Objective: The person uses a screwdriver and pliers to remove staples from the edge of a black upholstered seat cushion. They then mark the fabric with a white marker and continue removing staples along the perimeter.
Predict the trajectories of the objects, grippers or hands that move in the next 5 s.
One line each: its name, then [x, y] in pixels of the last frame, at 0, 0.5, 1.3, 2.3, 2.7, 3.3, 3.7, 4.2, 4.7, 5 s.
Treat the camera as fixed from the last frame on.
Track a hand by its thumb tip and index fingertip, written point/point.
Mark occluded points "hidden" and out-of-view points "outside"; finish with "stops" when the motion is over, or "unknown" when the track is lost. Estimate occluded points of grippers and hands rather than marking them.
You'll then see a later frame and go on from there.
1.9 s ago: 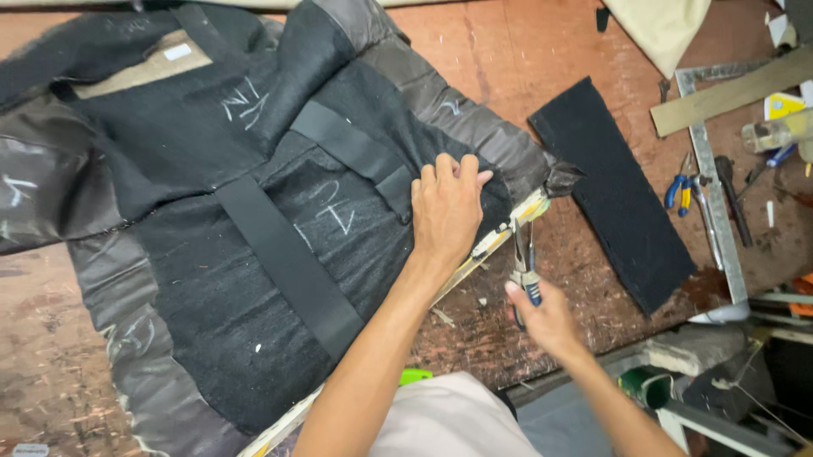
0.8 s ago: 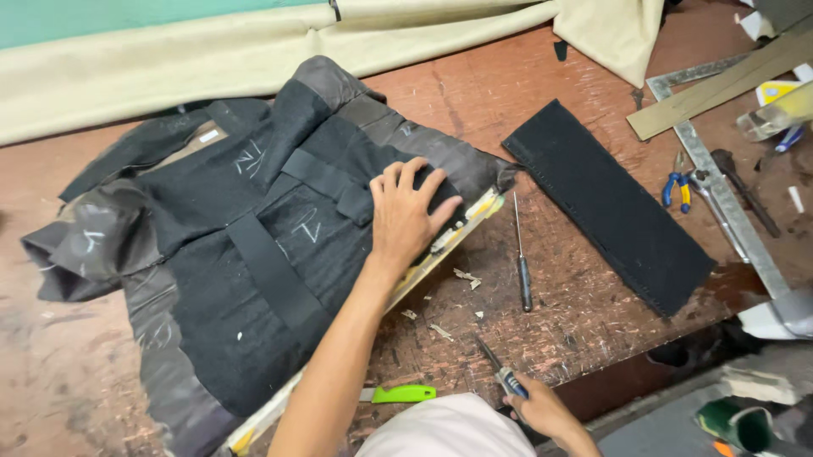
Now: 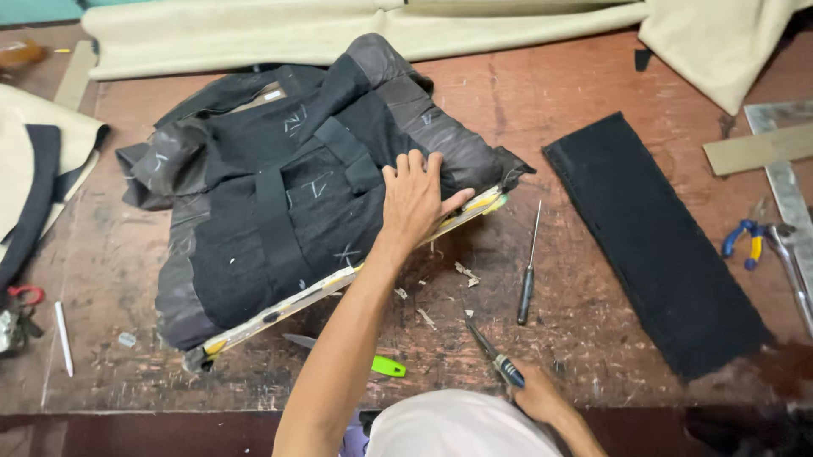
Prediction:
black upholstered seat cushion: [305, 188] [320, 198] [330, 213] [331, 218] [332, 213] [328, 206] [328, 211] stops
long-nose pliers with blue-grey handles: [502, 363] [517, 356] [518, 316] [519, 302] [509, 294] [517, 339] [494, 280] [488, 349] [475, 331] [475, 331]
long black-handled screwdriver: [530, 270] [530, 270] [530, 270] [530, 270] [530, 270] [530, 270] [530, 270] [530, 270] [538, 281] [574, 287]
left hand: [474, 191]/[437, 160] [475, 210]/[436, 204] [493, 240]/[450, 231] [501, 245]/[459, 231] [497, 238]/[454, 227] [492, 226]/[448, 217] [496, 233]/[453, 222] [496, 225]/[453, 215] [496, 238]/[454, 226] [501, 234]/[459, 222]
right hand: [508, 389]/[499, 366] [513, 377]/[505, 365] [527, 347]/[517, 338] [536, 330]/[534, 319] [518, 312]/[508, 285] [523, 358]/[506, 325] [536, 304]/[498, 263] [498, 356]/[477, 333] [521, 311]/[546, 283] [570, 310]/[586, 286]

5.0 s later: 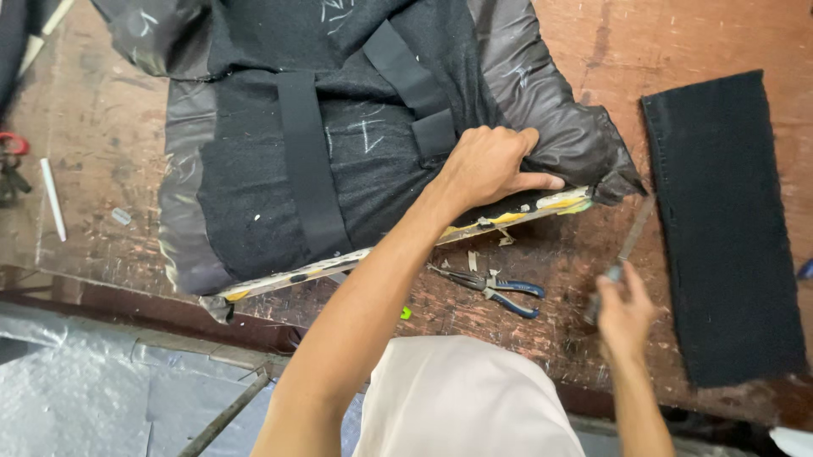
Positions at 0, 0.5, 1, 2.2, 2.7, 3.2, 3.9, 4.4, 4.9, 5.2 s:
black upholstered seat cushion: [353, 117] [354, 137] [353, 148] [352, 150] [351, 149] [350, 148] [343, 151] [340, 134] [344, 141] [345, 143]
long black-handled screwdriver: [619, 264] [576, 327] [579, 313] [620, 332] [622, 344] [598, 317] [557, 318] [567, 307] [590, 304] [626, 315]
left hand: [560, 187]/[511, 160] [575, 191]/[532, 164] [585, 192]/[544, 165] [595, 177]/[556, 155] [594, 172]/[553, 149] [593, 171]/[553, 150] [590, 168]/[551, 149] [584, 156]/[542, 139] [592, 161]/[549, 144] [594, 167]/[552, 147]
right hand: [599, 283]/[625, 260] [620, 384]/[626, 338] [635, 385]/[638, 337] [694, 447]/[673, 373] outside/[678, 394] [662, 423]/[649, 374] [612, 405]/[616, 357] [619, 404]/[628, 359] [647, 397]/[649, 351] [699, 411]/[688, 352]

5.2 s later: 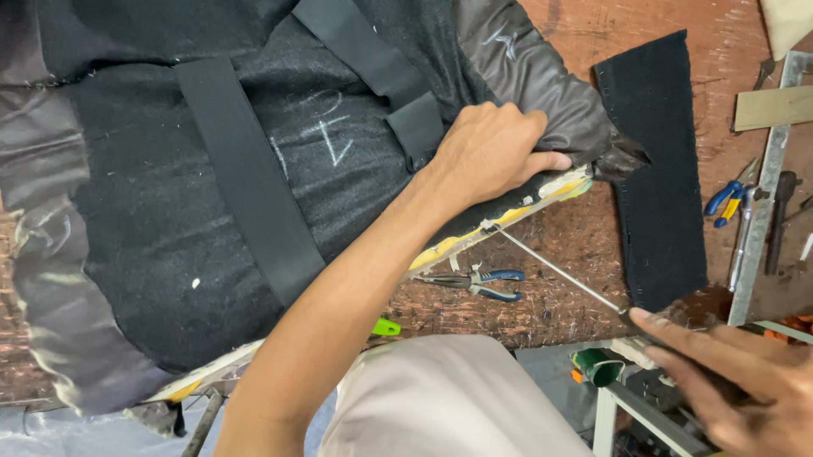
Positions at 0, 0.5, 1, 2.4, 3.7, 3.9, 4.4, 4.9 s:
black upholstered seat cushion: [282, 159] [293, 176] [279, 161] [275, 87] [252, 57] [245, 50] [237, 41] [234, 31]
long-nose pliers with blue-grey handles: [476, 283] [476, 283] [476, 283] [476, 283] [476, 283] [476, 283] [476, 283] [476, 265]
long black-handled screwdriver: [621, 312] [645, 320] [609, 317] [557, 243] [500, 188] [487, 162] [571, 178] [575, 164]
left hand: [568, 164]/[520, 142] [580, 177]/[538, 157] [570, 175]/[523, 158] [543, 122]/[487, 113] [507, 52]/[449, 52] [499, 36]/[444, 37] [500, 30]/[440, 32] [509, 18]/[442, 20]
right hand: [666, 366]/[652, 318] [708, 382]/[688, 344] [630, 371]/[621, 330] [509, 245]/[518, 230] [438, 187]/[445, 183] [418, 159]/[424, 154] [501, 192]/[524, 177] [474, 280]/[475, 249]

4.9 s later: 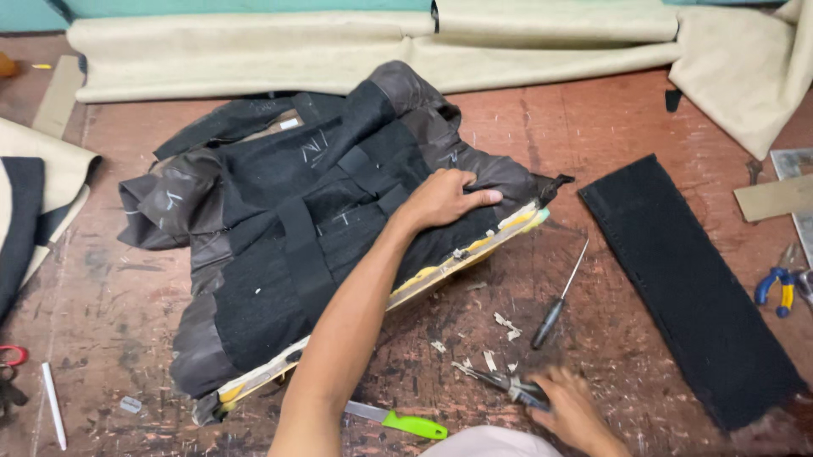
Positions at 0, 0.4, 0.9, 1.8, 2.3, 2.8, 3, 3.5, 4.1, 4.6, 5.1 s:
black upholstered seat cushion: [328, 228] [334, 224] [339, 223] [342, 222] [338, 231] [340, 242] [337, 239] [345, 227] [347, 216] [346, 211] [338, 204]
long-nose pliers with blue-grey handles: [516, 388] [542, 360] [493, 298] [486, 317] [515, 383] [503, 372] [495, 372] [484, 363] stops
left hand: [498, 198]/[457, 203] [502, 197]/[457, 202] [508, 199]/[464, 204] [508, 195]/[467, 199] [516, 208]/[475, 208] [527, 230]/[481, 223] [518, 223]/[470, 220] [451, 202]/[435, 186] [340, 298]/[312, 278] [305, 283]/[296, 273] [277, 233]/[266, 251]
right hand: [532, 412]/[529, 378] [542, 395]/[528, 375] [497, 325]/[505, 289] [520, 344]/[482, 329] [516, 409]/[515, 375] [517, 412]/[514, 368] [508, 413]/[505, 362] [471, 247]/[473, 231] [444, 201]/[445, 194] [435, 193]/[438, 189] [420, 188]/[423, 179]

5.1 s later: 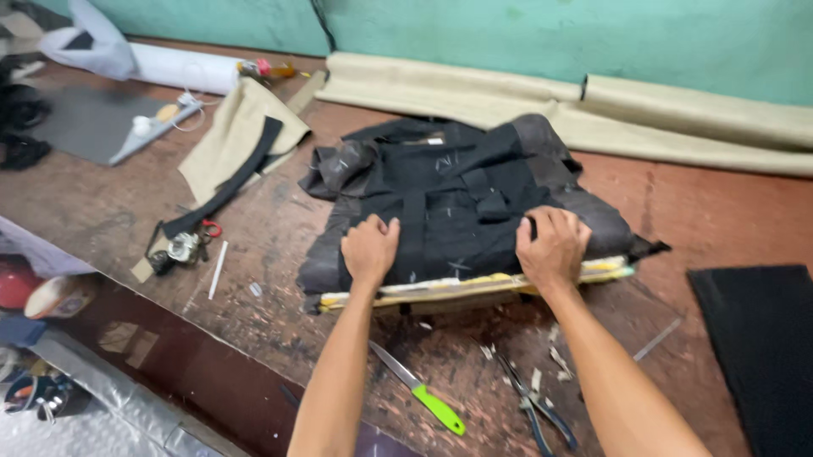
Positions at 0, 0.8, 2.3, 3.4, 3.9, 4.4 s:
black upholstered seat cushion: [451, 213] [448, 217] [431, 223] [431, 221] [428, 230] [438, 241]
long black-handled screwdriver: [650, 345] [650, 345] [650, 345] [667, 439] [640, 437] [662, 436]
left hand: [398, 220]/[384, 232] [388, 219]/[382, 229] [505, 224]/[487, 227] [584, 249]/[564, 234] [608, 270]/[574, 269] [628, 293]/[593, 290]
right hand: [525, 221]/[530, 215] [522, 218]/[528, 212] [564, 317]/[567, 308] outside outside outside/[691, 452]

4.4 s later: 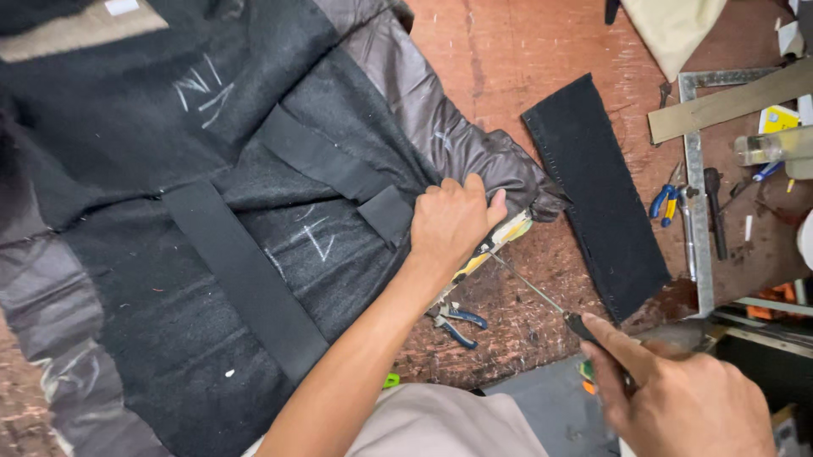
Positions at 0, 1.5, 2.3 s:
black upholstered seat cushion: [260, 216] [224, 193] [216, 175]
long black-handled screwdriver: [565, 315] [519, 311] [497, 262]
left hand: [504, 195]/[467, 199] [490, 166]/[457, 179] [462, 123]/[426, 137]
right hand: [600, 363]/[596, 327] [535, 335]/[539, 309] [501, 285]/[506, 260]

